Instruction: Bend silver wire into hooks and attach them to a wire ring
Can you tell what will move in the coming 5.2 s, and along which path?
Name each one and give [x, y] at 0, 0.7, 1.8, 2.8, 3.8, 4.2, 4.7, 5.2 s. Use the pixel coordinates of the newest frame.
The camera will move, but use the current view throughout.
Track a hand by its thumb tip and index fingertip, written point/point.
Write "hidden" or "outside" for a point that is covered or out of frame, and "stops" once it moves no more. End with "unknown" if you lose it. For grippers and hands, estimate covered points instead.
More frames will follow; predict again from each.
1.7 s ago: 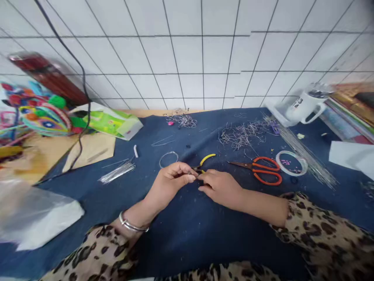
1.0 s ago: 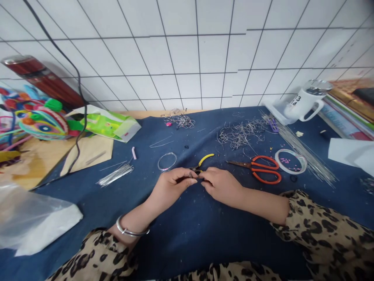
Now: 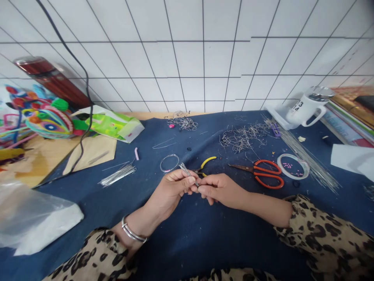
small bundle of bent silver wire hooks: [191, 176] [190, 178] [191, 178] [190, 176] [193, 178] [199, 183] [201, 185] [201, 186]
left hand: [195, 179]/[197, 177] [194, 178]/[197, 178] [193, 178]/[197, 180] [195, 178]/[198, 181] [197, 182]/[204, 184] [200, 188]/[203, 198] [203, 193]/[205, 202] [205, 195]/[208, 200]
right hand: [199, 189]/[200, 196] [201, 186]/[197, 195] [203, 183]/[200, 192] [199, 192]/[198, 193] [201, 196]/[199, 195] [203, 186]/[194, 181] [201, 190]/[197, 189] [201, 189]/[199, 191]

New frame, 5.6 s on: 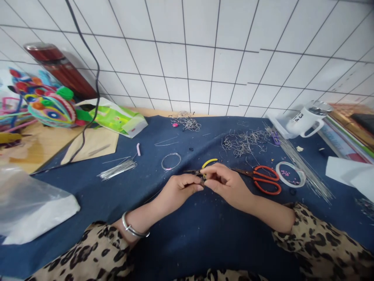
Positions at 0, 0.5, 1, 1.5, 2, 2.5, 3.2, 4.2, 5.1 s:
small bundle of bent silver wire hooks: [202, 180] [198, 176] [196, 176] [193, 176] [194, 178] [194, 184] [191, 180] [191, 176] [192, 177]
left hand: [203, 187]/[205, 189] [197, 182]/[200, 184] [196, 180]/[197, 185] [197, 179]/[197, 176] [199, 181]/[201, 182] [198, 190]/[205, 189] [194, 181]/[196, 178] [198, 178]/[199, 178] [198, 180]/[200, 178]
right hand: [206, 183]/[202, 174] [210, 179]/[203, 177] [209, 180]/[203, 179] [208, 179]/[200, 179] [202, 190]/[200, 195] [202, 198]/[199, 206] [201, 195]/[199, 200] [200, 195]/[198, 185] [203, 192]/[198, 190]

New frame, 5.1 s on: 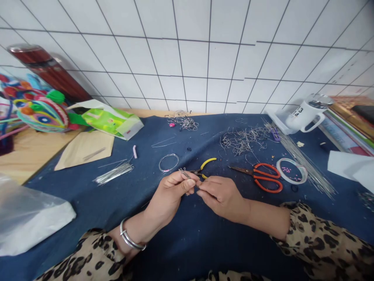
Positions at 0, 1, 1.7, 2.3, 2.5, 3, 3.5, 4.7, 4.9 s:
small bundle of bent silver wire hooks: [189, 179] [189, 177] [196, 179] [195, 178] [196, 179] [195, 178] [196, 179] [197, 194] [195, 189]
left hand: [196, 182]/[198, 180] [193, 175]/[195, 173] [198, 184]/[201, 184] [195, 182]/[199, 184] [196, 182]/[199, 186] [196, 180]/[198, 185] [197, 183]/[197, 189] [204, 198]/[202, 202] [197, 189]/[197, 199]
right hand: [201, 194]/[196, 192] [196, 197]/[201, 193] [211, 184]/[206, 181] [209, 183]/[204, 183] [208, 184]/[202, 182] [207, 183]/[201, 180] [206, 183]/[200, 180] [198, 194]/[197, 194] [198, 191]/[194, 189]

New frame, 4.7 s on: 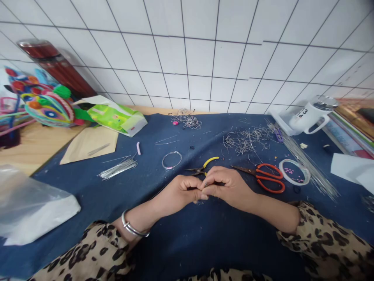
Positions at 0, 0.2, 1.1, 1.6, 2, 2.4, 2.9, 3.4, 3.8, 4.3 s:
small bundle of bent silver wire hooks: [200, 191] [199, 187] [197, 175] [199, 177] [205, 179] [225, 182] [269, 160] [260, 161] [258, 164] [250, 148]
red-handled scissors: [260, 175] [260, 175] [260, 175] [260, 175] [260, 175] [260, 175] [260, 175] [258, 177] [256, 179] [278, 170]
left hand: [208, 196]/[206, 199] [201, 187]/[201, 196] [198, 181]/[200, 182] [199, 181]/[200, 184] [207, 185]/[202, 192] [230, 190]/[227, 194] [270, 167]/[269, 173] [262, 168]/[264, 172] [262, 166]/[262, 168] [254, 158]/[256, 156]
right hand: [202, 191]/[201, 191] [202, 189]/[198, 186] [209, 179]/[202, 177] [210, 179]/[202, 178] [209, 184]/[204, 176] [232, 182]/[227, 179] [280, 158]/[272, 158] [275, 188]/[264, 176] [269, 184]/[263, 174] [290, 176]/[282, 178]

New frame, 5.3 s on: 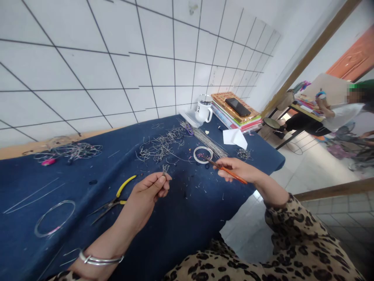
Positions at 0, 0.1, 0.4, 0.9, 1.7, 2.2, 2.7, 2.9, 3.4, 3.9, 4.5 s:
small bundle of bent silver wire hooks: [164, 172] [166, 172] [168, 173] [170, 175] [176, 181] [179, 183] [182, 185] [164, 182] [151, 181] [175, 181] [188, 190]
red-handled scissors: [227, 170] [234, 185] [224, 176] [224, 173] [204, 197] [206, 199] [206, 199] [209, 196] [198, 196] [205, 197] [209, 205]
left hand: [166, 178]/[170, 178] [168, 179]/[172, 179] [170, 180]/[173, 180] [172, 180]/[175, 181] [174, 184]/[180, 189] [176, 188]/[182, 193] [180, 190]/[185, 196] [166, 180]/[172, 183] [152, 175]/[157, 176] [173, 186]/[178, 192] [187, 193]/[191, 202]
right hand: [221, 173]/[217, 170] [227, 191]/[223, 187] [219, 181]/[216, 176] [219, 178]/[216, 173] [195, 204]/[195, 187] [194, 206]/[194, 190] [195, 209]/[191, 190] [196, 201]/[194, 191] [178, 201]/[181, 186] [192, 204]/[193, 186] [194, 212]/[200, 210]

